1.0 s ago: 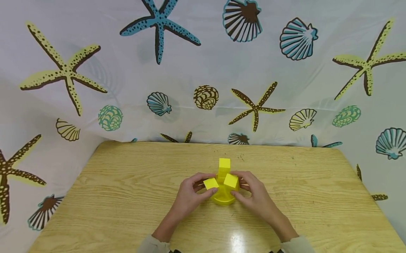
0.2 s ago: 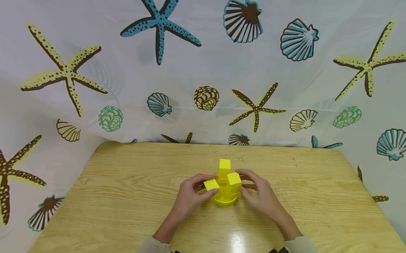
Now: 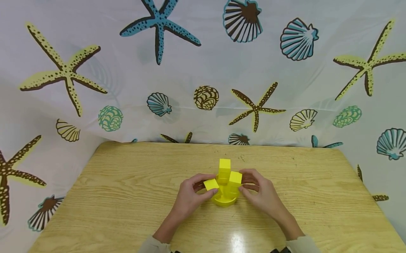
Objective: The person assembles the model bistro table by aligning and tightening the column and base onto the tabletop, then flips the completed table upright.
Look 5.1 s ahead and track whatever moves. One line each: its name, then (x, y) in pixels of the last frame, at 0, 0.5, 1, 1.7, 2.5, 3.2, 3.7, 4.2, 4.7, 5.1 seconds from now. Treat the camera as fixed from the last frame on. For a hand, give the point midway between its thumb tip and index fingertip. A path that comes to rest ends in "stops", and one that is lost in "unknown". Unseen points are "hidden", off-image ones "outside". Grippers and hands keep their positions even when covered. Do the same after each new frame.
right hand: (224, 175) (224, 175) (228, 178) (228, 181) (227, 183) (228, 183) (222, 181) (220, 181) (219, 182) (221, 180)

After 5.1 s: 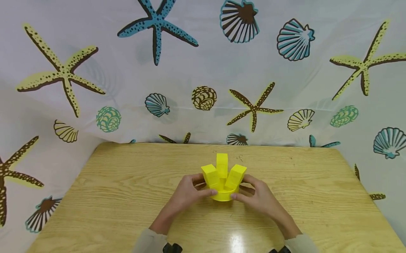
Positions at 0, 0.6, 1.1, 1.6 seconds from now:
yellow rectangular table leg: (235, 177) (234, 165) (236, 160) (238, 163)
yellow round model tabletop with attached legs: (223, 190) (223, 180) stops
right hand: (219, 179) (223, 176) (223, 174) (223, 172)

